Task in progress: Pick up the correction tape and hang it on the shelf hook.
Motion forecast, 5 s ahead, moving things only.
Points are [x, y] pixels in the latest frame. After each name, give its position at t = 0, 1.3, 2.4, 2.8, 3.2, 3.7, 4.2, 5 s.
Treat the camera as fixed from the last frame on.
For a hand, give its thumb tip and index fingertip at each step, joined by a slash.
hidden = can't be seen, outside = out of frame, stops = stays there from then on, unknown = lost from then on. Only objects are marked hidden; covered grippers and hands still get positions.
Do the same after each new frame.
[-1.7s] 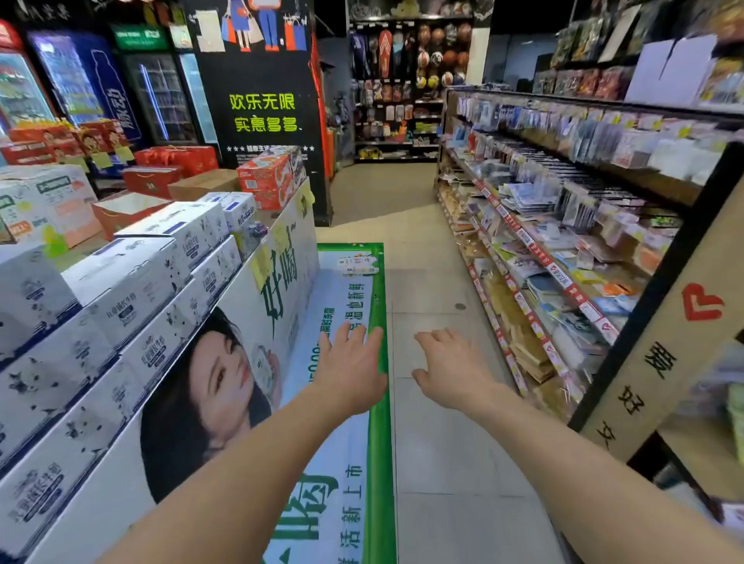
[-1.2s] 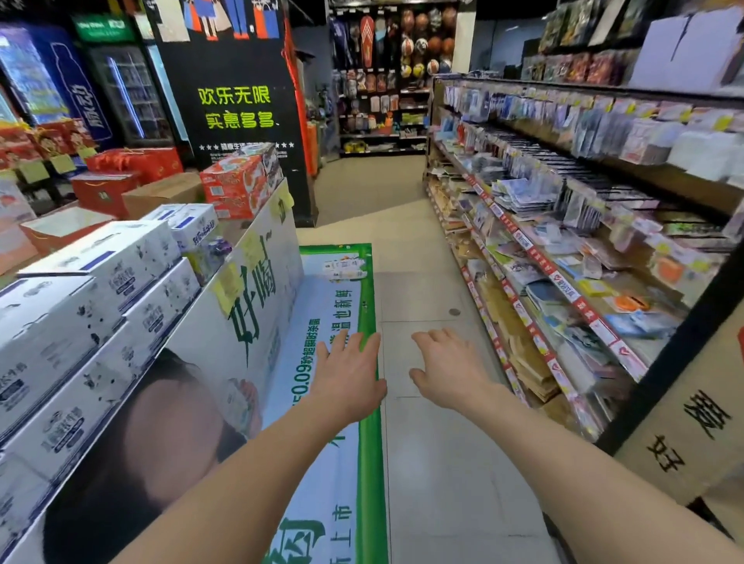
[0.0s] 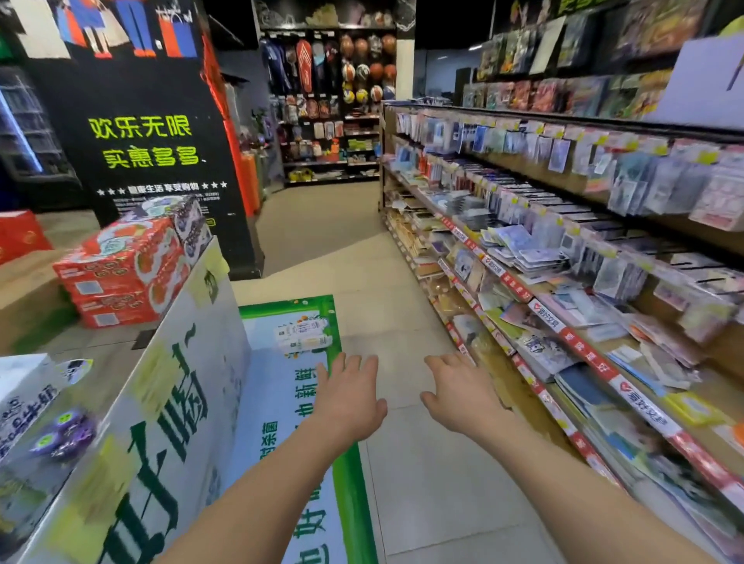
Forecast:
left hand: [384, 394]/[373, 354] [343, 224]/[341, 211] [387, 187]/[388, 179] [397, 181]/[399, 176] [410, 184]/[416, 180] [434, 189]/[441, 185] [451, 193]/[453, 190] [455, 196]/[456, 186]
right hand: [423, 390]/[428, 362] [359, 227]/[365, 219] [398, 186]/[402, 183] [408, 182]/[416, 178] [423, 185]/[431, 184] [451, 191]/[458, 192] [463, 192]/[477, 196] [461, 197]/[478, 198]

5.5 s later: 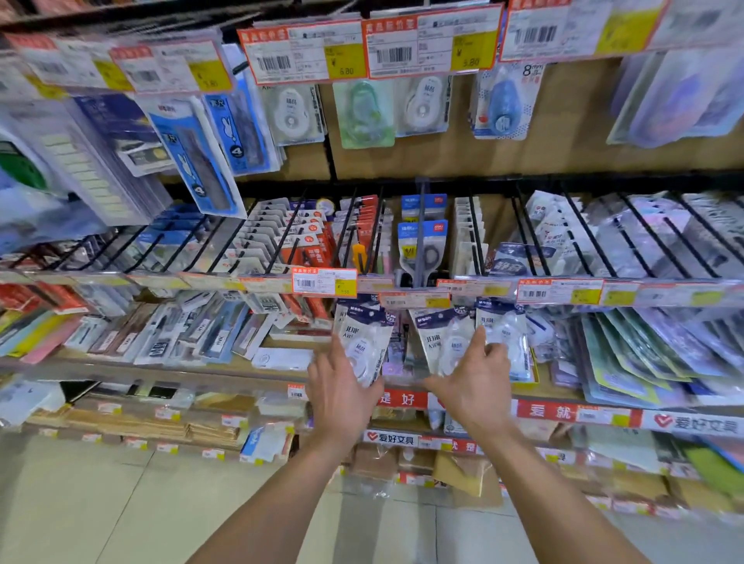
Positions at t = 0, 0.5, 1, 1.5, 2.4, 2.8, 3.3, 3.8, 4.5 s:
white correction tape pack: [446, 342] [425, 396] [346, 389] [341, 278] [281, 189] [259, 154] [247, 155] [248, 147] [275, 115]
white correction tape pack: [363, 343] [322, 397] [269, 379] [260, 337] [247, 341] [260, 333] [265, 332] [268, 326] [271, 299]
left hand: [385, 375]/[331, 335] [336, 442]/[284, 377] [285, 434]/[216, 359] [289, 379]/[198, 323] [286, 378]/[190, 335] [299, 372]/[200, 326] [302, 361]/[205, 324] [304, 359]/[211, 321] [306, 340]/[227, 288]
right hand: [422, 376]/[481, 330] [389, 425]/[440, 416] [318, 390]/[351, 386] [323, 281]/[340, 260] [266, 130]/[273, 133] [238, 86]/[241, 80] [221, 83]/[216, 75] [232, 81]/[241, 59] [269, 52]/[274, 40]

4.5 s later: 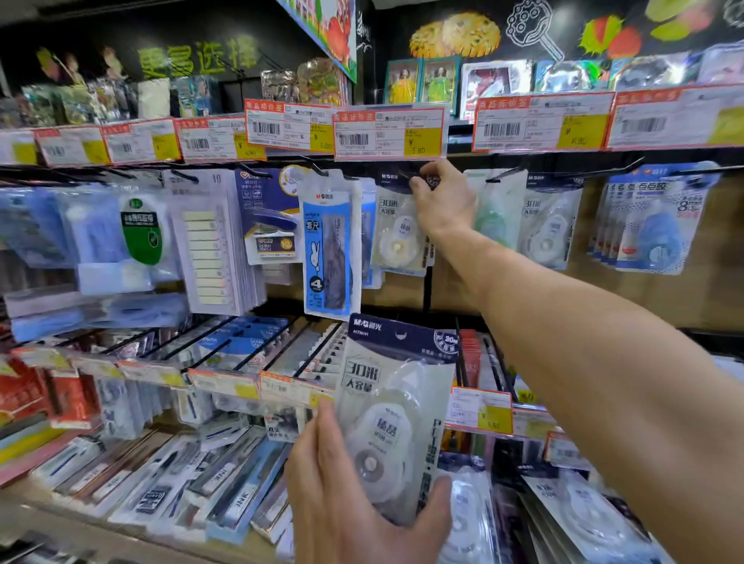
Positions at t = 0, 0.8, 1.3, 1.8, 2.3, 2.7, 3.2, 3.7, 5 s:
white correction tape pack: [389, 419] [422, 359] hidden hidden hidden hidden [408, 224] stops
white correction tape pack: [581, 512] [581, 512] [581, 512] [581, 512] [581, 512] [581, 512] [581, 512] [581, 512] [567, 504]
white correction tape pack: [467, 512] [467, 512] [467, 512] [467, 512] [467, 512] [467, 512] [467, 512] [467, 512] [468, 494]
left hand: [457, 492]/[338, 389] [496, 426]/[368, 341] unknown
right hand: [418, 176]/[420, 171] [438, 305]/[433, 290] unknown

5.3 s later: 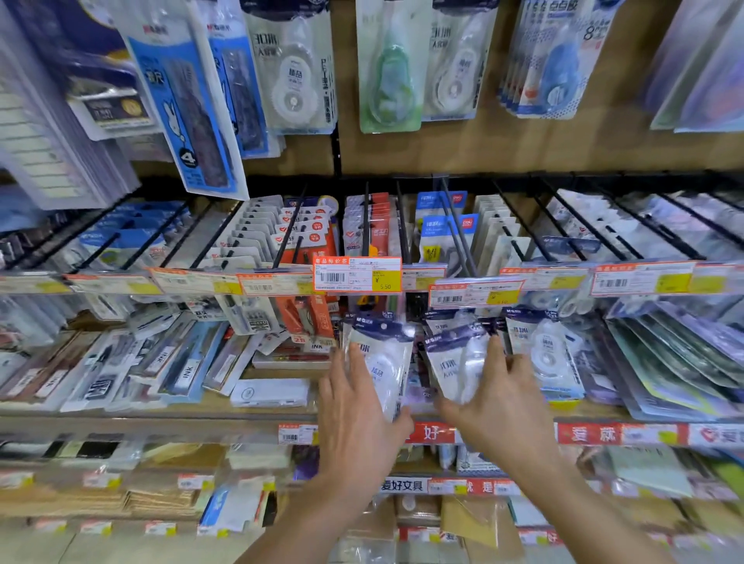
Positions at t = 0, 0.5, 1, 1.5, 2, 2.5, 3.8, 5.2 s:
white correction tape pack: [458, 364] [459, 383] [444, 263] [416, 194] [341, 151] [241, 85] [273, 78] hidden
white correction tape pack: [379, 364] [352, 389] [329, 248] [303, 219] [281, 227] [244, 245] [240, 260] [274, 107]
left hand: [410, 395]/[345, 336] [406, 452]/[312, 359] [383, 289]/[279, 206] [359, 251]/[242, 169] [335, 257]/[217, 187] [298, 270]/[172, 216] [283, 292]/[165, 231] [324, 293]/[224, 224]
right hand: [431, 399]/[494, 338] [420, 392]/[499, 326] [414, 241]/[456, 242] [398, 149]/[406, 143] [339, 76]/[339, 78] outside outside outside/[256, 0]

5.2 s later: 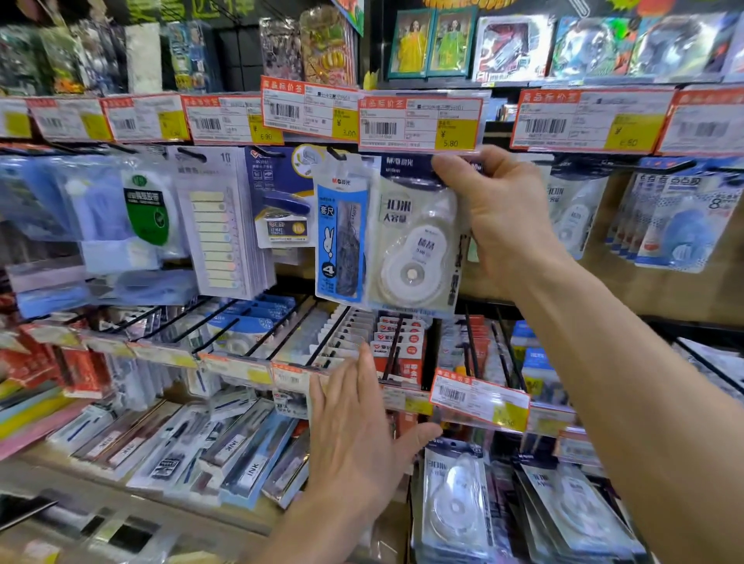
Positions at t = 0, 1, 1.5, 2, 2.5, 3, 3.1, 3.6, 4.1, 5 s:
white correction tape pack: [416, 238] [413, 234] [407, 293] [414, 258] [422, 227] [420, 224] [419, 221] stops
white correction tape pack: [575, 507] [575, 507] [575, 507] [575, 507] [575, 507] [575, 507] [575, 507] [575, 507] [575, 507] [560, 486]
white correction tape pack: [455, 499] [455, 499] [455, 499] [455, 499] [455, 499] [455, 499] [455, 499] [455, 499] [455, 499] [455, 464]
left hand: [442, 417]/[354, 330] [445, 403]/[355, 324] [440, 374]/[350, 305] [442, 365]/[350, 293] [449, 420]/[373, 332] [446, 416]/[372, 329] [448, 416]/[373, 329] [445, 416]/[377, 331] [429, 410]/[394, 353] [510, 510]/[462, 461]
right hand: [430, 165]/[433, 169] [422, 136]/[418, 151] [419, 209]/[415, 221] [403, 224]/[424, 204] [408, 179]/[464, 112] [407, 193]/[441, 145] [412, 194]/[444, 146] [417, 197]/[448, 148] [486, 310]/[478, 308] [551, 492]/[574, 474]

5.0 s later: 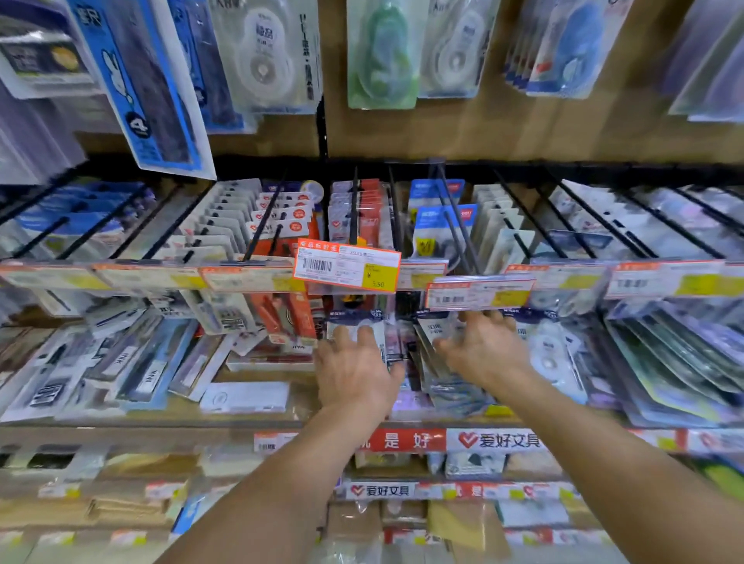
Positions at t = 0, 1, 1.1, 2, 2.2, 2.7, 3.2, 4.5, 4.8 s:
white correction tape pack: [448, 331] [456, 356] [457, 373] [353, 364] [324, 323] [318, 153] [294, 89] [255, 38] [267, 37]
white correction tape pack: [356, 331] [369, 355] [366, 365] [203, 331] [159, 276] [141, 214] [193, 243] [201, 239] [211, 237]
left hand: [403, 360]/[362, 328] [407, 391]/[361, 329] [407, 399]/[361, 335] [283, 392]/[119, 256] [256, 343]/[68, 192] [244, 265]/[50, 147] [275, 287]/[120, 186] [273, 283]/[123, 190] [284, 284]/[143, 187]
right hand: [439, 338]/[461, 319] [426, 384]/[496, 334] [428, 379]/[498, 352] [358, 268]/[382, 344] [315, 230]/[344, 257] [295, 37]/[297, 58] outside outside outside

